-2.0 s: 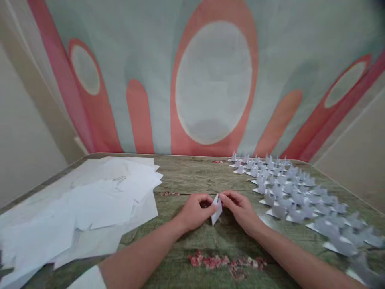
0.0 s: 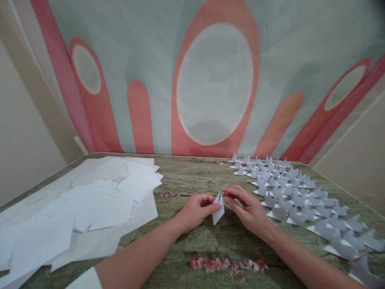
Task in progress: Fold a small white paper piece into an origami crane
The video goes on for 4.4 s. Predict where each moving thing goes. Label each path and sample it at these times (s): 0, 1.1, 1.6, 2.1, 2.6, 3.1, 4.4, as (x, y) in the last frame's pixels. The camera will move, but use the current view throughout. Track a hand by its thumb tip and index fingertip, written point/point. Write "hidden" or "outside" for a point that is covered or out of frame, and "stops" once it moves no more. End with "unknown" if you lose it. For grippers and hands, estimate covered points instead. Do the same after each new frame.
right hand: (229, 201)/(222, 193) (227, 203)/(222, 201) stops

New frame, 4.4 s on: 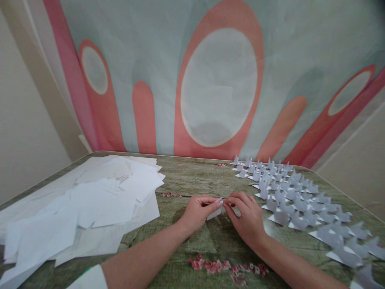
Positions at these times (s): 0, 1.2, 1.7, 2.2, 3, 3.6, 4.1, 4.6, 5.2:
folded white paper crane: (217, 210) (215, 210) (214, 210) (215, 209) (218, 204) (220, 201) (218, 200) (218, 199) (218, 202)
left hand: (223, 204)/(225, 204) (222, 203)/(223, 203) (221, 202)/(221, 207) (220, 200)/(222, 204) (221, 203)/(221, 197) (217, 200)/(214, 196) (216, 201)/(212, 193) stops
right hand: (227, 204)/(226, 204) (224, 205)/(223, 208) (224, 206)/(223, 209) (223, 209)/(222, 208) (223, 204)/(224, 209) (224, 203)/(224, 210) (222, 205)/(221, 206) (221, 208)/(223, 216) (227, 209)/(219, 209)

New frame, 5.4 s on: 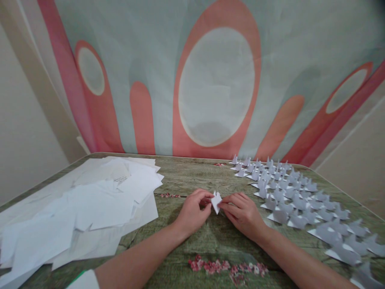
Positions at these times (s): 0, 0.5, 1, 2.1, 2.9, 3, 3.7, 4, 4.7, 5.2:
folded white paper crane: (216, 201) (214, 207) stops
left hand: (212, 205)/(217, 199) (212, 213)/(215, 213) (220, 228)/(216, 214) (213, 208)/(213, 210) (213, 211)/(214, 209) (214, 213)/(214, 213) (221, 225)/(217, 214) (220, 224)/(217, 214) stops
right hand: (225, 209)/(218, 209) (221, 215)/(216, 214) (220, 217)/(217, 215) (220, 209)/(219, 212) (219, 207)/(220, 211) (219, 207)/(220, 212) (219, 207)/(221, 208) (227, 215)/(216, 214) stops

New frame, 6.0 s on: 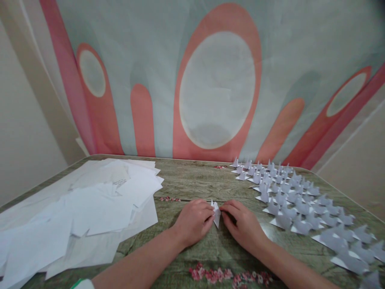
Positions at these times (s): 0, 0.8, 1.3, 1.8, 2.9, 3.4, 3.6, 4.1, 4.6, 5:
folded white paper crane: (216, 213) (214, 214) (217, 211) (222, 209) (224, 209) (218, 211) (220, 213) (220, 218) stops
left hand: (214, 219)/(217, 218) (212, 216)/(213, 196) (217, 212)/(216, 211) (217, 207)/(215, 212) (216, 206)/(214, 208) (217, 217)/(220, 216) (215, 217)/(217, 217) (215, 224)/(216, 225) (219, 227)/(220, 227) (217, 221)/(216, 223)
right hand: (226, 215)/(220, 213) (219, 213)/(219, 215) (222, 214)/(222, 218) (222, 213)/(225, 220) (224, 215)/(224, 218) (225, 217)/(224, 221) (224, 218)/(224, 222) (226, 223)/(222, 225) (230, 226)/(222, 225) (225, 220)/(224, 224)

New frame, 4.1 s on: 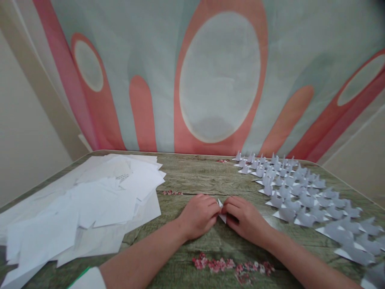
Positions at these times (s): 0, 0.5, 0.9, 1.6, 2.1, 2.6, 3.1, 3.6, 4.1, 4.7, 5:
left hand: (217, 216)/(218, 217) (221, 219)/(222, 219) (220, 213)/(218, 215) (221, 211)/(217, 212) (220, 210)/(216, 208) (220, 211)/(217, 207) (219, 211)/(217, 206) (219, 210)/(219, 205) (218, 212)/(219, 206) (218, 213)/(219, 205) (217, 212)/(215, 197)
right hand: (228, 215)/(225, 217) (232, 218)/(224, 217) (228, 213)/(227, 217) (226, 212)/(228, 216) (226, 212)/(229, 216) (225, 212)/(229, 215) (226, 210)/(230, 209) (225, 212)/(228, 211) (226, 212)/(229, 211) (223, 211)/(227, 208) (223, 211)/(226, 203)

